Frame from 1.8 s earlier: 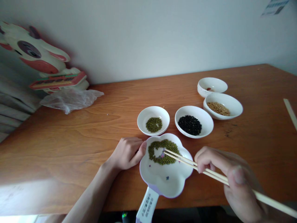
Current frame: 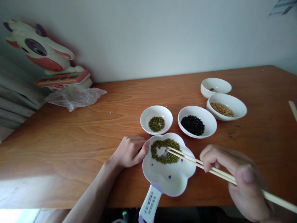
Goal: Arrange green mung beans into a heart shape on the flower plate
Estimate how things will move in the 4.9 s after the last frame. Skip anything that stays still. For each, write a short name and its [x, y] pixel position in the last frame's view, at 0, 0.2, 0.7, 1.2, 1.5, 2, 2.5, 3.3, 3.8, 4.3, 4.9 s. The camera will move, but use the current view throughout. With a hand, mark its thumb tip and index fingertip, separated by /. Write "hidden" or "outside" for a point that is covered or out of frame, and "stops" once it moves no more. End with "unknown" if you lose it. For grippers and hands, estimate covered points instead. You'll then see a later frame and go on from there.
pair of wooden chopsticks: [228, 177] [227, 176] [230, 175] [227, 176] [225, 177] [228, 176] [233, 169] [235, 167] [227, 142] [220, 156] [214, 172]
right hand: [242, 169]/[212, 175] [234, 166]/[210, 174] [253, 164]/[216, 176] [245, 168]/[208, 174] [237, 167]/[207, 176] [249, 167]/[211, 177] [248, 157]/[217, 169] [284, 160]/[220, 170] outside/[216, 141] unknown

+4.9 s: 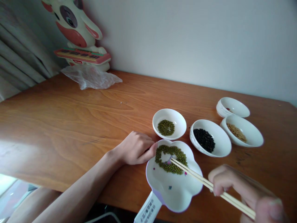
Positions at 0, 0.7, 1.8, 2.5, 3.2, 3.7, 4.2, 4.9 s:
pair of wooden chopsticks: [231, 199] [236, 198] [254, 172] [255, 210] [249, 208] [251, 210] [273, 190] [258, 205]
right hand: [276, 211]/[221, 201] outside/[226, 199] outside/[246, 168] outside/[236, 207] [277, 200]/[224, 200] [278, 202]/[226, 203] unknown

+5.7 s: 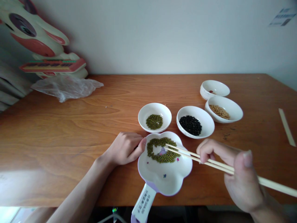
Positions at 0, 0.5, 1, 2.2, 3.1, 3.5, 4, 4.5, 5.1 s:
pair of wooden chopsticks: [226, 168] [225, 167] [236, 147] [230, 168] [232, 166] [229, 166] [236, 164] [243, 148] [242, 175]
right hand: [246, 156]/[207, 167] [240, 152]/[208, 168] outside/[219, 147] [246, 153]/[212, 170] [249, 151]/[212, 168] [245, 151]/[210, 168] [265, 147]/[216, 165] outside/[217, 145] [254, 159]/[222, 176]

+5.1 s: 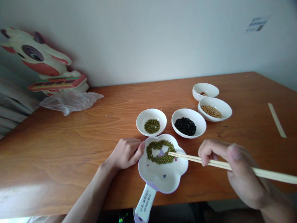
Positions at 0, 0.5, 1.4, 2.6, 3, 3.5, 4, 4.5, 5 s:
pair of wooden chopsticks: [225, 165] [217, 164] [223, 145] [216, 170] [217, 171] [222, 168] [214, 136] [226, 164] [214, 167]
right hand: [230, 150]/[211, 170] [219, 147]/[204, 168] [258, 123]/[207, 146] [224, 157]/[203, 172] [225, 157]/[203, 172] [235, 153]/[207, 171] [242, 114]/[193, 135] [254, 155]/[215, 166] [221, 163]/[203, 171]

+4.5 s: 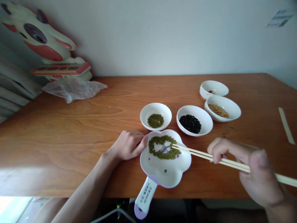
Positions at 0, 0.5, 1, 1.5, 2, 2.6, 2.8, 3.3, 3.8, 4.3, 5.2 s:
pair of wooden chopsticks: [234, 164] [222, 166] [224, 166] [224, 166] [230, 165] [226, 167] [225, 167] [224, 166] [228, 139] [235, 158] [224, 161]
right hand: [270, 157]/[220, 165] [233, 163]/[208, 169] [249, 166]/[211, 169] [242, 161]/[210, 168] [263, 163]/[216, 166] [253, 165]/[212, 170] [248, 164]/[210, 169] [243, 158]/[210, 168] [280, 119]/[211, 140] [279, 149]/[217, 162] [239, 150]/[210, 165]

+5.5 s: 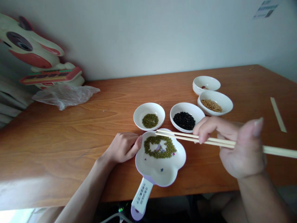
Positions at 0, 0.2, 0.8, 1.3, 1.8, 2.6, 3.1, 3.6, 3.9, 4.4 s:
pair of wooden chopsticks: [223, 143] [211, 127] [221, 161] [213, 162] [216, 160] [206, 159] [203, 159] [213, 156] [203, 158] [201, 158]
right hand: [256, 123]/[204, 146] [241, 100]/[190, 131] [238, 148]/[205, 165] [217, 148]/[198, 166] [224, 142]/[201, 164] [207, 146]/[194, 164] [206, 146]/[192, 163] [221, 141]/[198, 160] [210, 145]/[191, 162] [204, 146]/[189, 163]

